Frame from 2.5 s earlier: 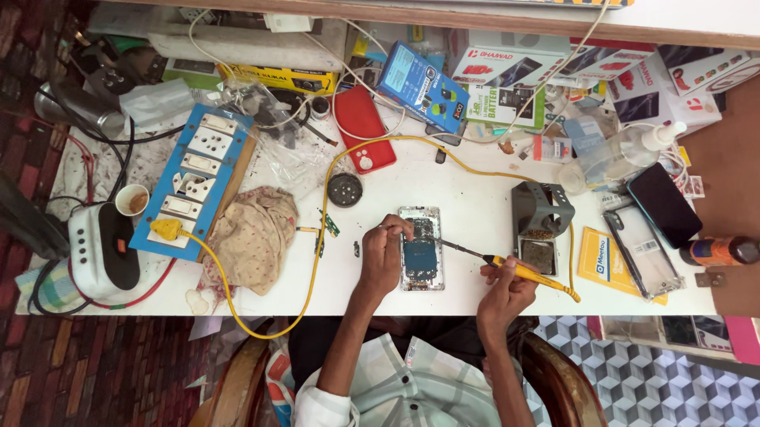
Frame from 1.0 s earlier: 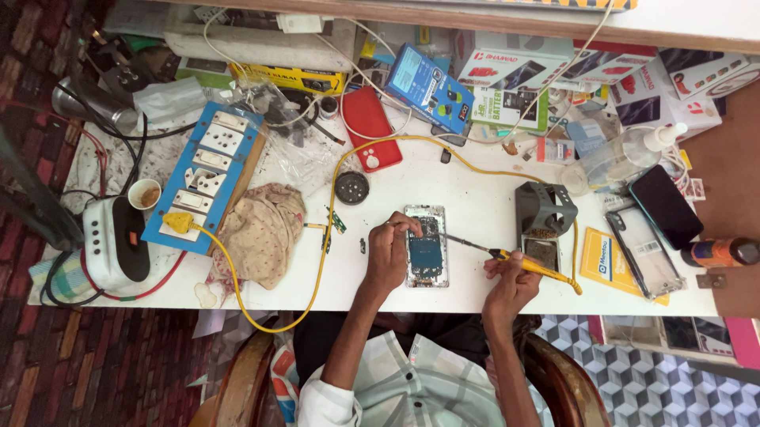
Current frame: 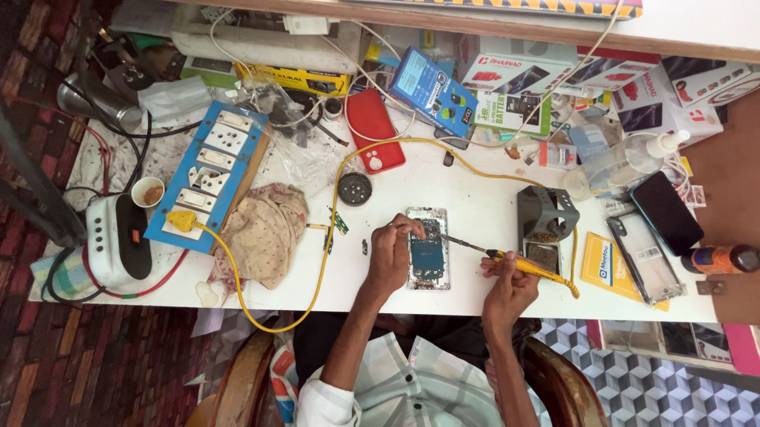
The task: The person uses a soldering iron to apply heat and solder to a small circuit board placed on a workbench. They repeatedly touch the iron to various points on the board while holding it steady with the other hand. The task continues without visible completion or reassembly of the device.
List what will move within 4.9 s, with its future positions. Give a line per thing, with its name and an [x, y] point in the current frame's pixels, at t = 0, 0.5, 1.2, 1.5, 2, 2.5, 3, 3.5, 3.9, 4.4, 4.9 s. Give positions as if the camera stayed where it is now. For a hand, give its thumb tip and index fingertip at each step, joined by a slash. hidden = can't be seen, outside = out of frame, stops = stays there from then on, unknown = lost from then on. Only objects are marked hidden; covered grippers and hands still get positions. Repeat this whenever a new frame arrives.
yellow soldering iron: [506, 259] [506, 258] [506, 259] [507, 257] [503, 255] [505, 253] [525, 248] [510, 248] stops
right hand: [511, 255]/[507, 257] [511, 254]/[508, 257] [513, 255]/[508, 258] [511, 253]/[509, 256] [510, 253]/[506, 254] [512, 251]/[507, 252] [539, 243]/[528, 246] [524, 242]/[517, 244] [527, 240]/[519, 241] [525, 238]/[516, 239] [521, 238]/[515, 238]

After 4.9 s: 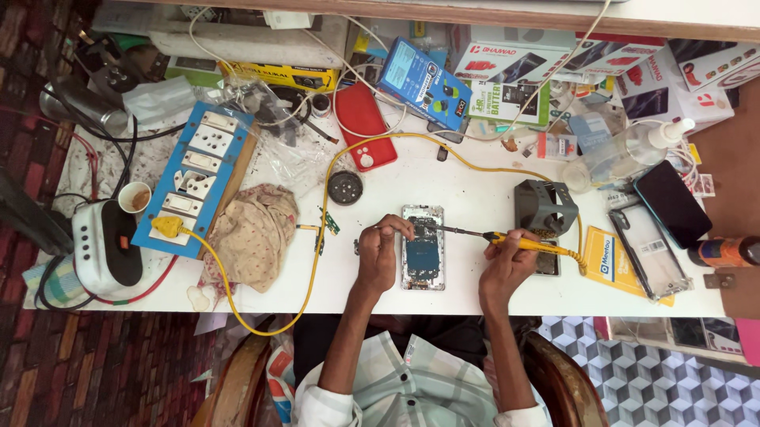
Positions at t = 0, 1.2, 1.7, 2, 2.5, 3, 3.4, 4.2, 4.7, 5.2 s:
yellow soldering iron: [505, 240] [505, 240] [502, 246] [501, 251] [498, 267] [491, 273] [483, 273] [502, 264] [519, 260] [529, 261]
thin metal tweezers: [394, 228] [396, 228] [396, 229] [399, 227] [397, 228] [397, 227] [396, 226] [375, 220] hidden hidden
left hand: [386, 227]/[406, 239] [393, 225]/[408, 239] [396, 221]/[408, 238] [397, 220]/[410, 237] [397, 221]/[411, 236] [398, 220]/[411, 236] [397, 218]/[410, 233] [359, 213]/[388, 212] [410, 286]/[399, 271] [411, 244]/[409, 224]
right hand: [514, 233]/[509, 234] [521, 232]/[512, 237] [515, 236]/[506, 244] [510, 244]/[506, 250] [505, 262]/[504, 264] [495, 268]/[498, 271] [483, 268]/[489, 268] [502, 268]/[509, 262] [525, 265]/[527, 258] [540, 268]/[539, 259]

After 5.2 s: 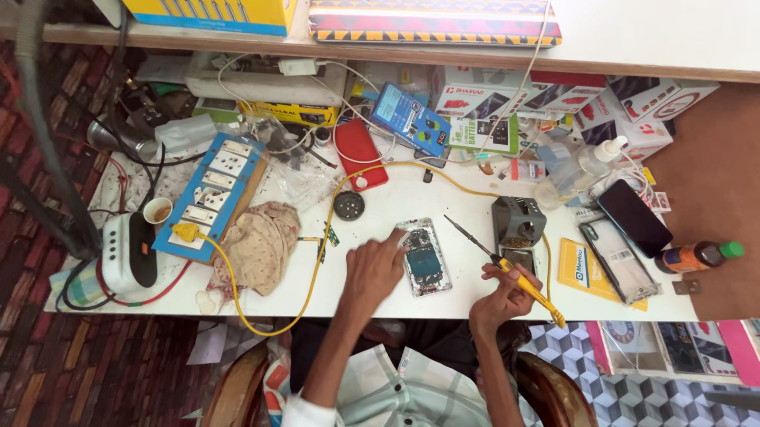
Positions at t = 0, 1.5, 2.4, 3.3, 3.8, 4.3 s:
yellow soldering iron: [508, 267] [506, 275] [491, 270] [481, 266] stops
opened phone with exposed circuit board: [424, 256] [409, 250] stops
left hand: [401, 252]/[400, 236] [402, 229]/[387, 225] [368, 218]/[354, 200] [376, 236]/[381, 240] [380, 242]/[383, 235] [366, 228]/[379, 229]
right hand: [517, 271]/[517, 266] [524, 273]/[517, 274] [501, 264]/[496, 268] [487, 256]/[483, 262] stops

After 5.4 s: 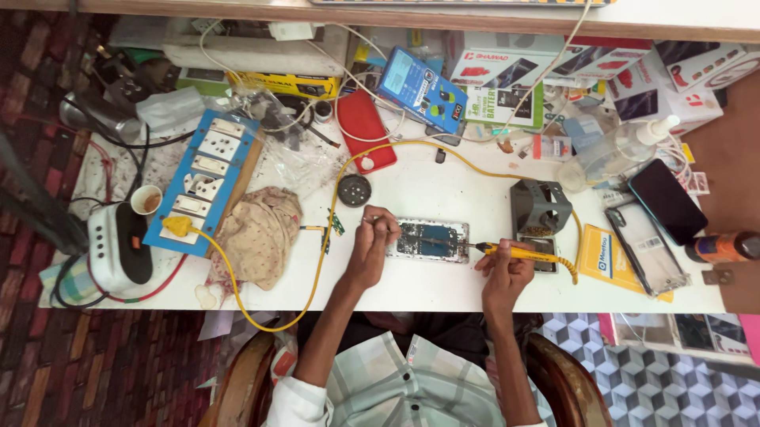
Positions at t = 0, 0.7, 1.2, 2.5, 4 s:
left hand: [381, 221]/[392, 223] [384, 232]/[397, 229] [378, 236]/[393, 245] [380, 229]/[393, 237] [384, 220]/[389, 222]
right hand: [505, 243]/[501, 247] [503, 244]/[500, 243] [498, 248]/[496, 248] [496, 244]/[494, 242] [492, 253]/[497, 252]

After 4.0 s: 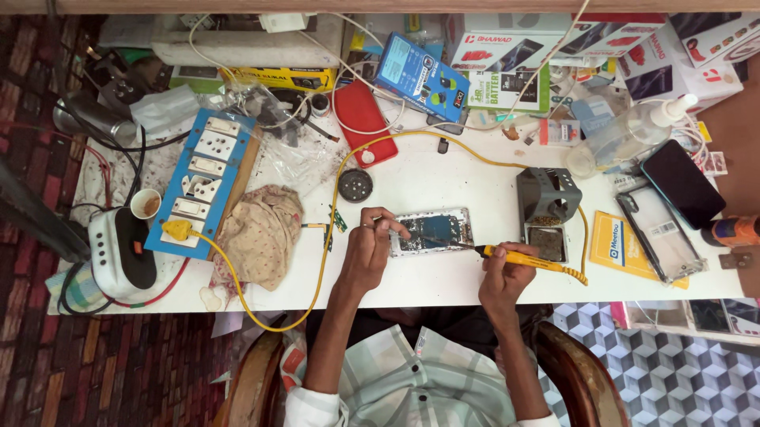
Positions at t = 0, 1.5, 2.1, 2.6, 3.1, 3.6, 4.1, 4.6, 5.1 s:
yellow soldering iron: [496, 253] [498, 253] [498, 253] [497, 254] [496, 255] [497, 253] [497, 255] [493, 273] [481, 275]
right hand: [499, 248]/[504, 247] [498, 249]/[505, 247] [501, 249]/[507, 247] [499, 249]/[505, 247] [498, 250]/[505, 248] [498, 249]/[504, 247] [499, 250]/[505, 248] [496, 272]/[506, 268] [482, 273]/[494, 268]

